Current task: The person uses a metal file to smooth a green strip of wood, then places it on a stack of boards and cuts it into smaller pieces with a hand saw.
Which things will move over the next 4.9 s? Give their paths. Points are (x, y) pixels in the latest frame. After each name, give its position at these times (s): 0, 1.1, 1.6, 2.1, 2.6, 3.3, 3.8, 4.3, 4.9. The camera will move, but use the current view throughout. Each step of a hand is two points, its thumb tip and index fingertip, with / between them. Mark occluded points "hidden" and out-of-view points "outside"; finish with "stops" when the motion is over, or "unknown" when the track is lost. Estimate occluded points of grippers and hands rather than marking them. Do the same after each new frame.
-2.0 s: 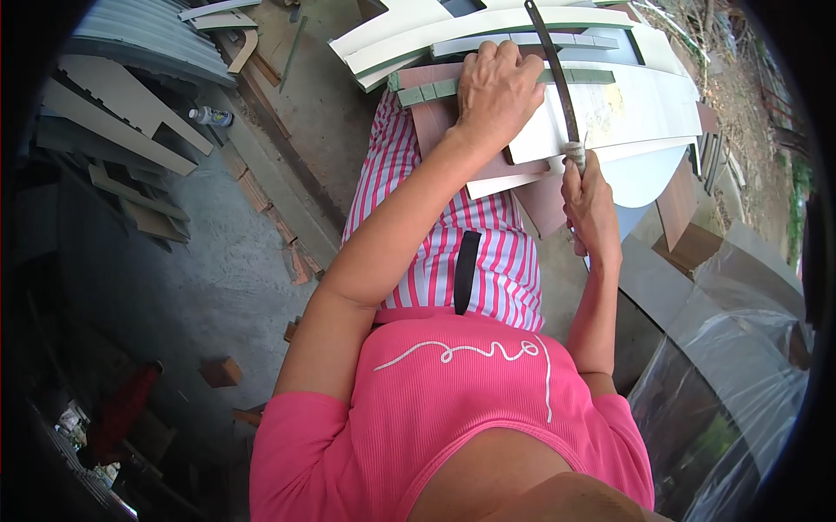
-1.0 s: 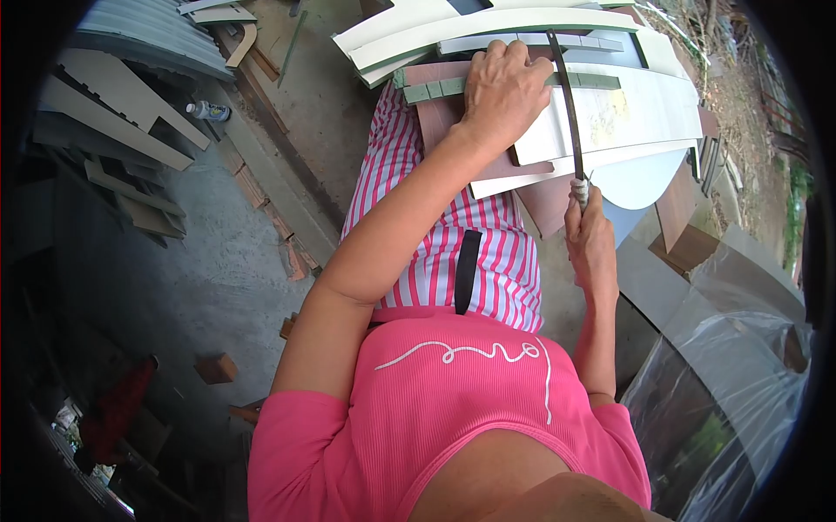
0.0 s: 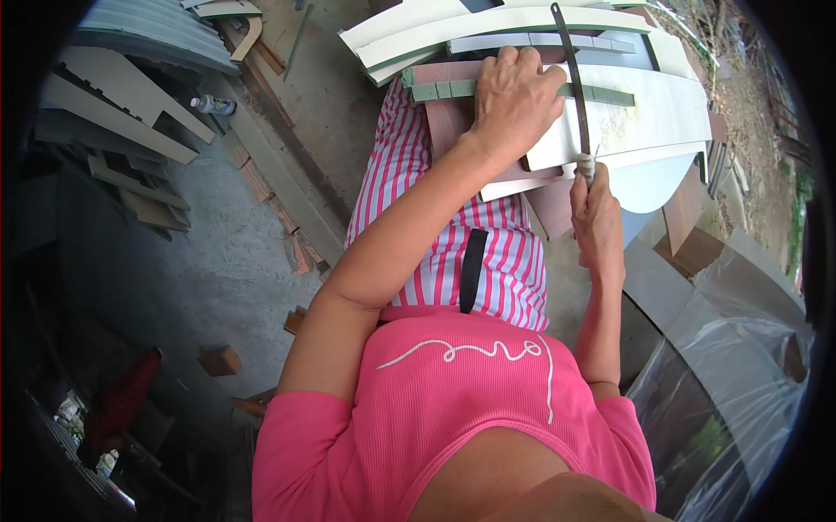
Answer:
hand saw blade with wrapped handle: (583, 130) (588, 166) (584, 130) (588, 162) (584, 139) (584, 157) (586, 158) (581, 131) (582, 127)
notched green wood strip: (597, 94) (598, 93) (597, 89) (598, 86) stops
right hand: (578, 175)/(583, 179) (582, 214)/(584, 205) (581, 176)/(585, 177) (584, 206)/(583, 199) (578, 185)/(580, 186) (580, 202)/(580, 199) (583, 201)/(583, 201) (577, 179)/(584, 176) (579, 174)/(584, 173)

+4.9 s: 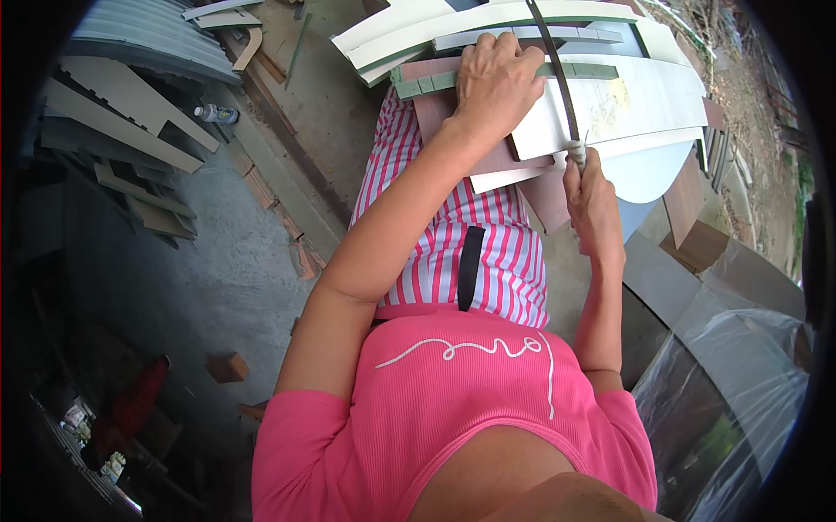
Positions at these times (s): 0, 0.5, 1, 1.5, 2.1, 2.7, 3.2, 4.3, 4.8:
hand saw blade with wrapped handle: (572, 117) (579, 155) (574, 126) (578, 154) (572, 131) (582, 156) (572, 123) (571, 129) (574, 152)
right hand: (572, 164)/(578, 164) (575, 199)/(578, 197) (571, 173)/(577, 172) (576, 199)/(576, 194) (568, 176)/(573, 176) (579, 203)/(580, 198) (570, 168)/(574, 168) (569, 175)/(572, 176) (573, 195)/(573, 194)

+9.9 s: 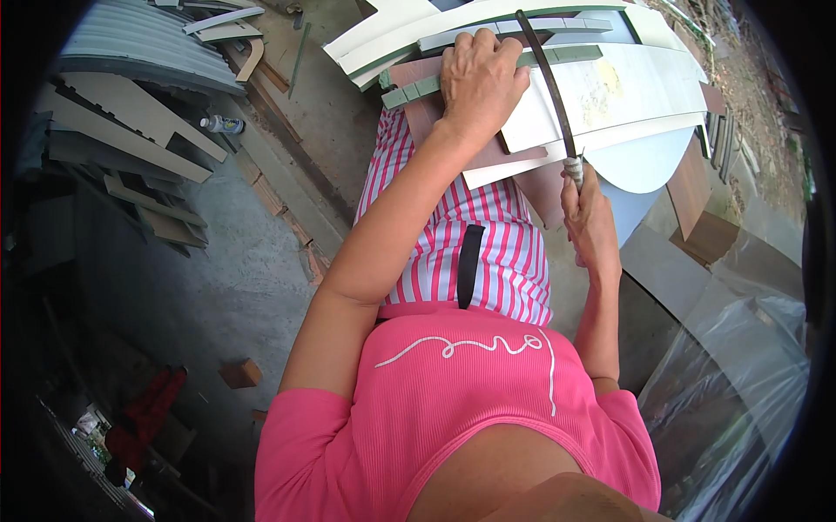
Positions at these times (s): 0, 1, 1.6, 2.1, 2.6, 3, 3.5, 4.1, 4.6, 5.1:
right hand: (568, 179)/(572, 180) (565, 185)/(567, 180) (561, 180)/(565, 177) (563, 175)/(565, 174) (561, 176)/(562, 175) (560, 175)/(560, 173) (560, 173)/(560, 175) (557, 174)/(557, 170) (557, 175)/(556, 172) (560, 177)/(563, 169)

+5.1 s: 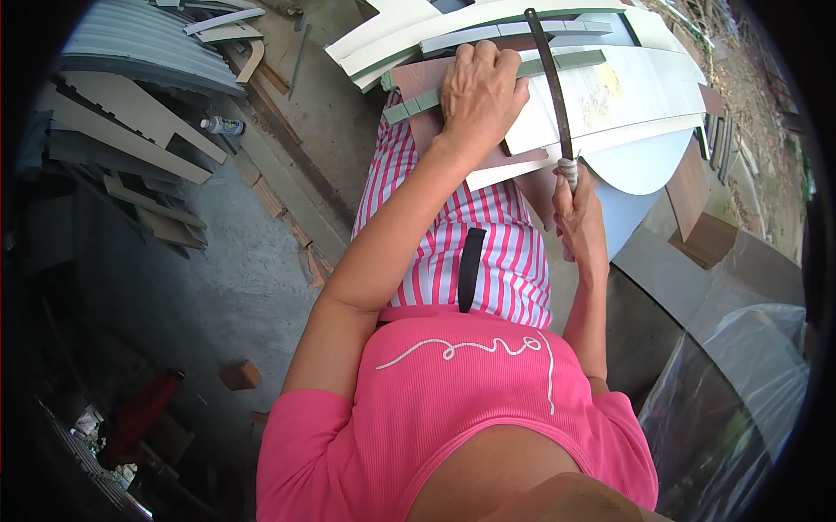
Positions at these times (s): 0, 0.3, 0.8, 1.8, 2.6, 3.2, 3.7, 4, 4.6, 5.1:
hand saw blade with wrapped handle: (564, 134) (570, 128) (567, 132) (562, 113) (562, 117) (560, 110) (572, 151) (560, 109) (565, 129) (570, 152)
notched green wood strip: (567, 61) (542, 70) (549, 71) (565, 73) (566, 75) (564, 70) (565, 69) (563, 67) (557, 56) (558, 60)
right hand: (561, 179)/(563, 172) (561, 186)/(567, 171) (565, 183)/(584, 148) (567, 164)/(576, 155) (565, 166)/(572, 160) (566, 155)/(569, 154) (573, 203)/(579, 201) (566, 155)/(571, 154) (568, 177)/(573, 174) (571, 196)/(576, 194)

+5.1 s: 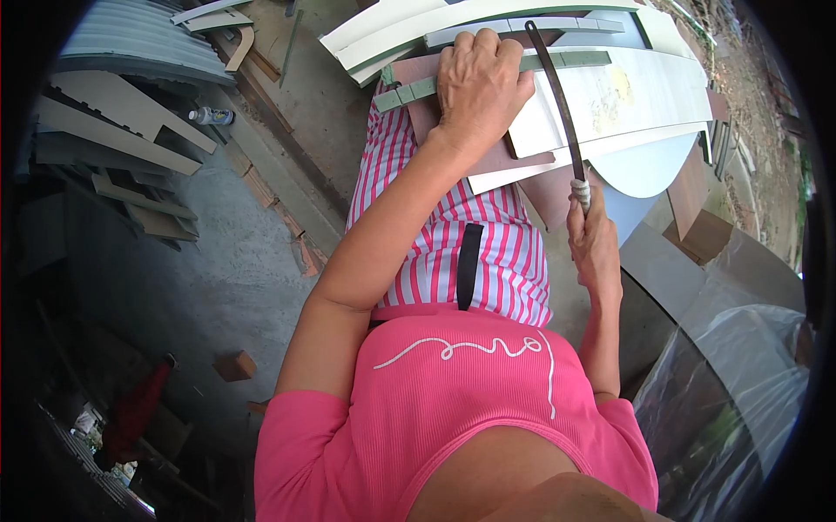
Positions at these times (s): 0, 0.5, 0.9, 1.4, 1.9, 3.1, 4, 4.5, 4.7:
hand saw blade with wrapped handle: (575, 153) (562, 122) (570, 141) (561, 131) (622, 142) (576, 134) (570, 68) (576, 125) (568, 74)
notched green wood strip: (570, 59) (566, 56) (569, 56) (564, 42) (555, 46) (595, 75) stops
left hand: (522, 75)/(510, 56) (518, 71)/(508, 52) (522, 71)/(511, 53) (515, 64)/(503, 46) (514, 65)/(503, 47) (553, 77)/(544, 64) (548, 82)/(546, 67) stops
right hand: (575, 198)/(579, 195) (564, 171)/(570, 169) (569, 190)/(573, 189) (560, 178)/(564, 174) (600, 203)/(601, 182) (572, 200)/(586, 157) (574, 140)/(582, 94) (574, 194)/(584, 147) (573, 145)/(579, 98)

